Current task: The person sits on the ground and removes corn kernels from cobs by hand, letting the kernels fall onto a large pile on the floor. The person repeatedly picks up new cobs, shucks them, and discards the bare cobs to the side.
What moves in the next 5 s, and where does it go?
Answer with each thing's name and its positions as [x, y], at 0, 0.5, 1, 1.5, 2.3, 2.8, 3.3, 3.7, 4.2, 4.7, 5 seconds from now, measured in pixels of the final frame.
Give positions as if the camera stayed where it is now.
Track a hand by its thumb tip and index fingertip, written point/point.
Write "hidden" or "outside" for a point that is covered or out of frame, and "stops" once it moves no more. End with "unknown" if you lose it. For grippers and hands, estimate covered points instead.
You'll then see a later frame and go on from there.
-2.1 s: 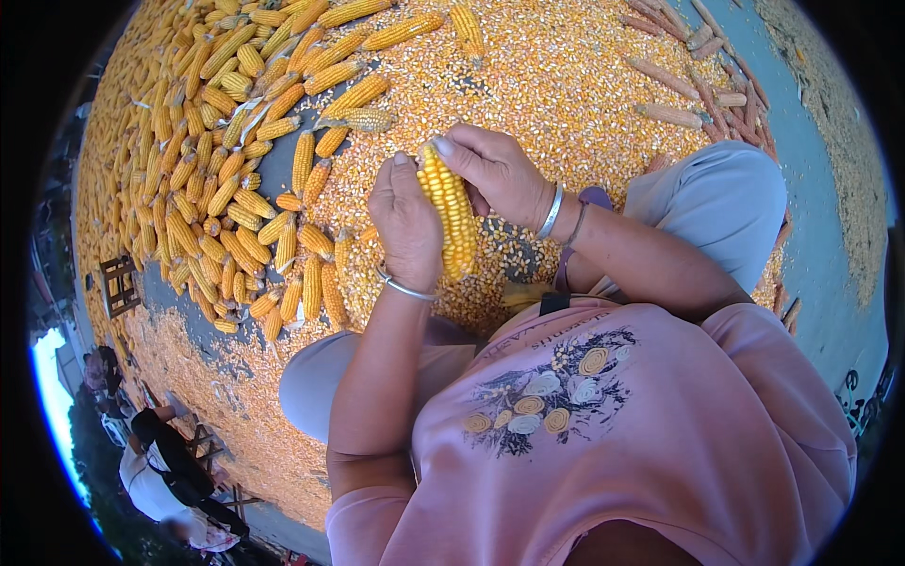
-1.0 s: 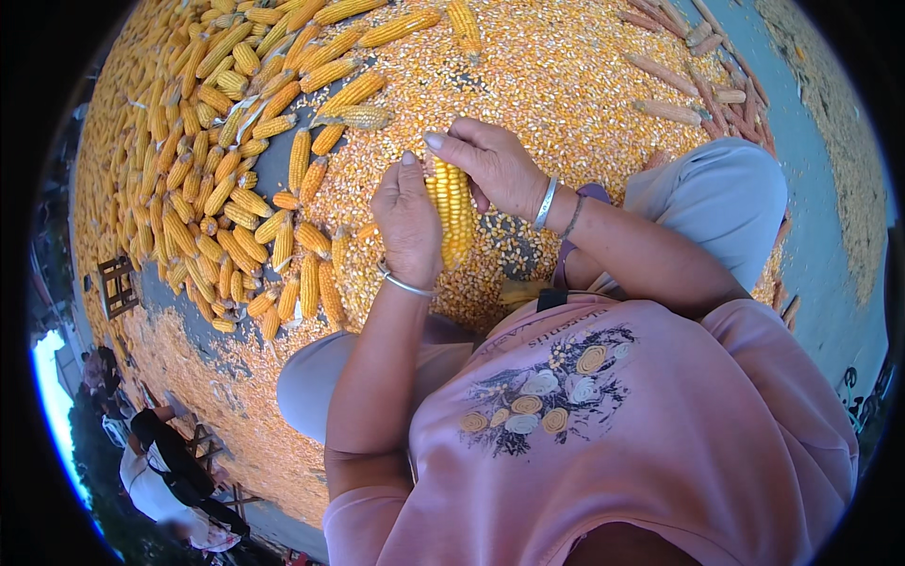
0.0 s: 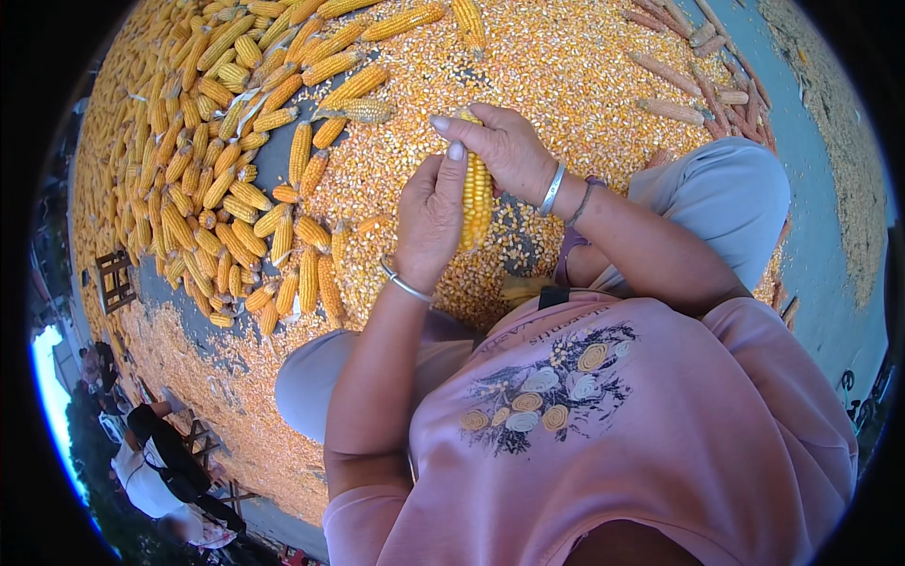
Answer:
corn cob: [474, 184] [479, 195] [477, 196] [483, 174] [480, 170] [480, 166] [484, 153] [487, 154] [487, 153] stops
left hand: [453, 144]/[478, 168] [451, 155]/[472, 178] [439, 167]/[462, 185] [455, 152]/[486, 180] [438, 155]/[476, 177] [455, 163]/[482, 198] [433, 158]/[471, 197] [451, 168]/[474, 193] [457, 168]/[489, 196] [432, 164]/[472, 206] [462, 168]/[466, 203]
right hand: [441, 126]/[469, 148] [444, 140]/[476, 153] [443, 145]/[473, 155] [455, 112]/[471, 134] [465, 101]/[477, 128] [466, 101]/[477, 129] [484, 79]/[478, 107] stops

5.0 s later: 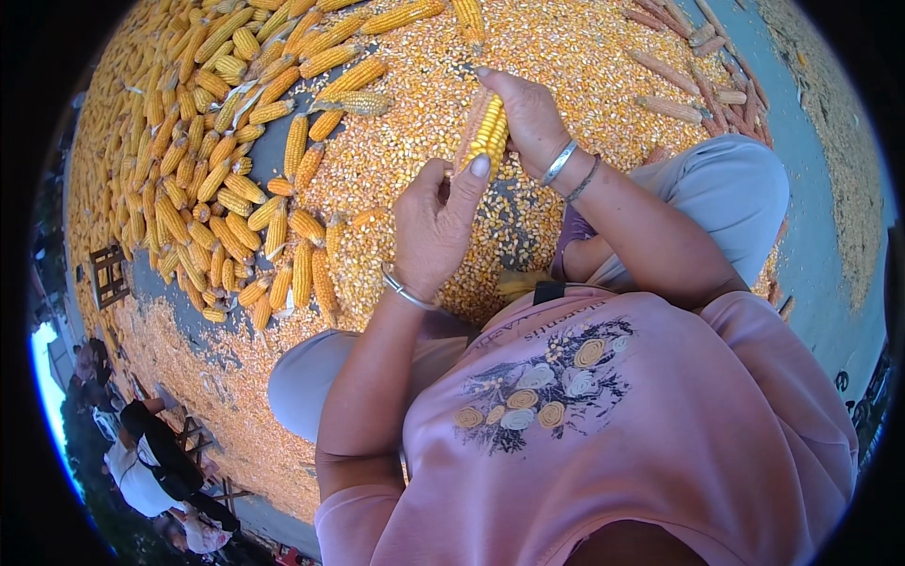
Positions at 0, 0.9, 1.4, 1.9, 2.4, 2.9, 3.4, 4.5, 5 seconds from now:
corn cob: [482, 139] [478, 150] [470, 155] [462, 160] [442, 169] [431, 197] [439, 186] [426, 176] [425, 178]
left hand: [461, 158]/[464, 194] [456, 152]/[477, 187] [434, 152]/[463, 188] [414, 150]/[453, 185] [387, 153]/[402, 180] [385, 152]/[400, 191] [395, 147]/[395, 186] [357, 152]/[372, 190] [365, 161]/[384, 186]
right hand: [486, 70]/[479, 104] [461, 94]/[470, 125] [457, 103]/[473, 128] [457, 104]/[476, 125] [440, 135]/[466, 146] [425, 194]/[465, 188] [438, 131]/[462, 161] [443, 115]/[448, 155] [440, 125]/[448, 158]

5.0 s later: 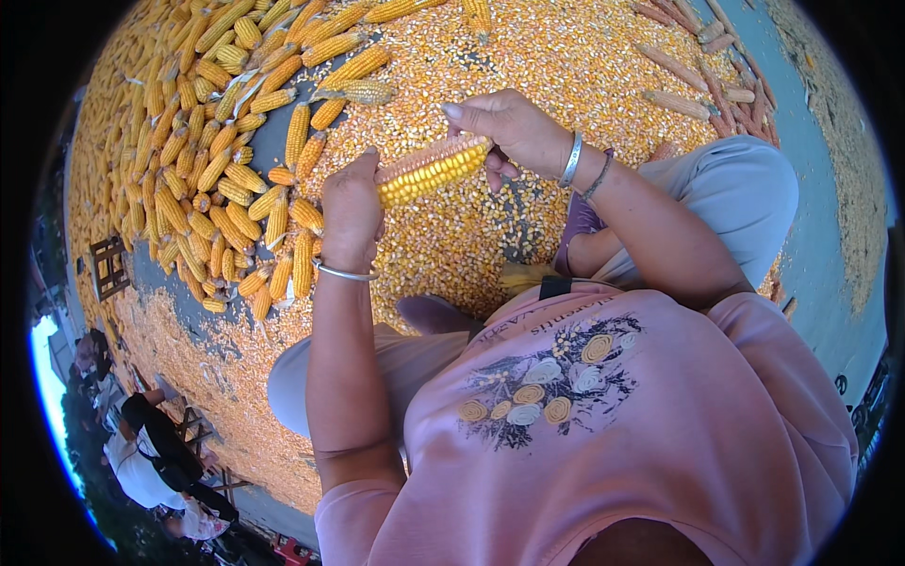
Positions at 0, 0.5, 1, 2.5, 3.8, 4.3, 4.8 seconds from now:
corn cob: [428, 168] [429, 175] [439, 175] [459, 166] [460, 169] [464, 187] [470, 174]
left hand: [368, 150]/[386, 176] [378, 148]/[394, 176] [393, 152]/[412, 190] [418, 148]/[419, 182] [431, 148]/[455, 184] [440, 161]/[463, 179] [432, 153]/[464, 180]
right hand: [445, 114]/[453, 148] [436, 186]/[465, 172] [436, 167]/[486, 171] [457, 106]/[468, 143] [457, 103]/[464, 136] [461, 129]/[461, 145] [471, 100]/[473, 131]

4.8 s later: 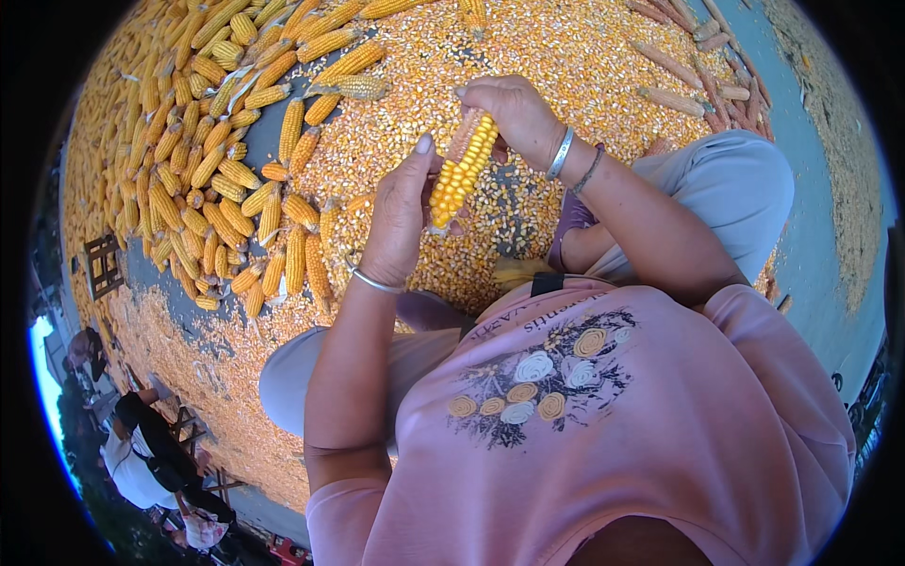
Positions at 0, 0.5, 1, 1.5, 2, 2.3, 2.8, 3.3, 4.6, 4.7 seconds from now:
corn cob: [462, 166] [457, 165] [460, 147] [461, 138] [440, 146] [425, 149] [440, 157] [451, 163] [451, 156] [439, 155]
left hand: [424, 144]/[457, 172] [418, 144]/[449, 171] [426, 145]/[443, 176] [420, 146]/[431, 175] [386, 145]/[390, 173] [367, 149]/[382, 176] [456, 187]/[452, 171] [467, 193]/[457, 180] [443, 191]/[417, 175] [443, 189]/[413, 178]
right hand: [464, 92]/[466, 123] [461, 94]/[468, 123] [472, 82]/[474, 109] [483, 81]/[475, 103] [471, 90]/[477, 129] [428, 134]/[438, 129] [429, 145]/[452, 147] [436, 131]/[463, 149] [457, 93]/[457, 133] [457, 103]/[459, 135]

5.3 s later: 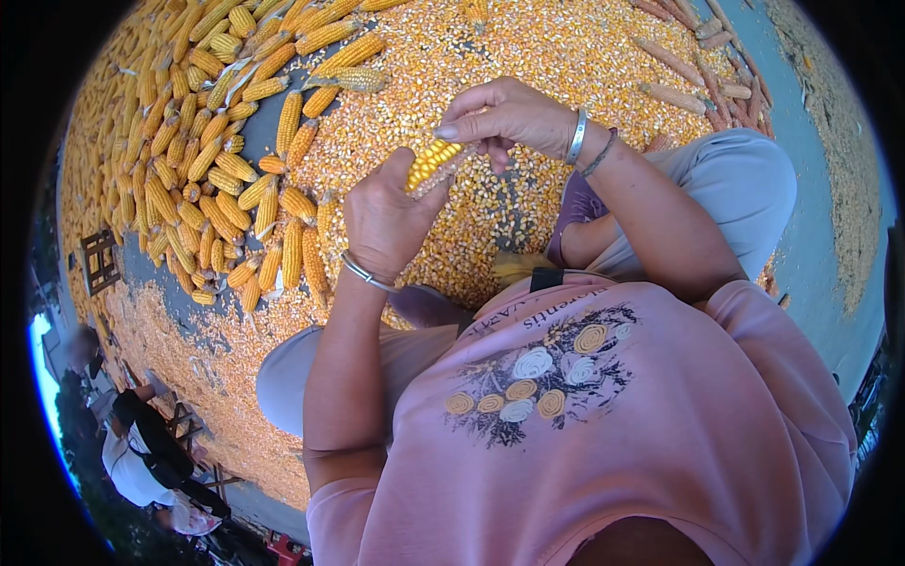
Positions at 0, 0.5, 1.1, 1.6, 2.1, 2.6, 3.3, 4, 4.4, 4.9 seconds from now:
corn cob: [443, 153] [457, 161] [458, 156] [458, 179] [463, 174] [465, 152] [460, 147] [452, 145] [456, 141] [451, 132]
left hand: [446, 181]/[414, 169] [459, 187]/[431, 176] [460, 155]/[451, 189] [445, 155]/[448, 198] [453, 152]/[461, 186] [451, 155]/[464, 193] [400, 136]/[438, 174] [394, 140]/[419, 166] [442, 151]/[430, 172] [381, 130]/[397, 139]
right hand: [443, 128]/[450, 137] [444, 109]/[467, 140] [446, 101]/[459, 128] [454, 119]/[452, 122] [450, 111]/[444, 119] [465, 91]/[457, 106] [474, 80]/[463, 96] [473, 83]/[463, 98] [474, 94]/[463, 107] [483, 81]/[471, 96]

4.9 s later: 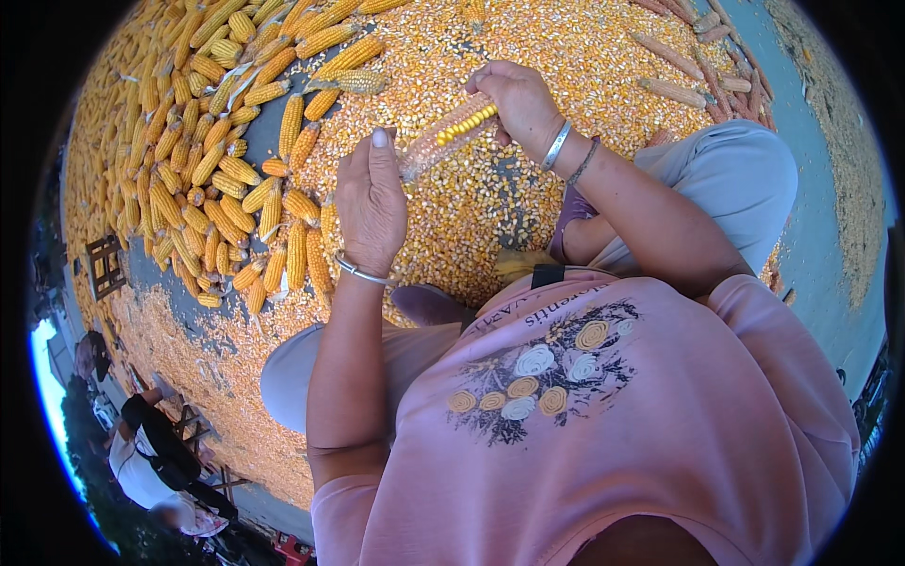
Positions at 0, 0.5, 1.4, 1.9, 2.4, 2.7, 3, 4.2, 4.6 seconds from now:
corn cob: [448, 132] [428, 153] [445, 166] [415, 152] [408, 142] [400, 144] [417, 143] [421, 157] [429, 168]
left hand: [378, 131]/[395, 140] [368, 134]/[390, 166] [408, 142]/[404, 173] [346, 140]/[370, 175] [320, 141]/[353, 173] [328, 136]/[354, 164] [339, 132]/[365, 157] [358, 150]/[380, 172] [375, 159]/[393, 181]
right hand: [479, 80]/[468, 95] [427, 117]/[464, 166] [445, 100]/[453, 152] [433, 119]/[474, 162] [453, 88]/[451, 131] [444, 114]/[448, 136] [450, 115]/[456, 137] [456, 135]/[468, 140] [459, 143]/[473, 142]

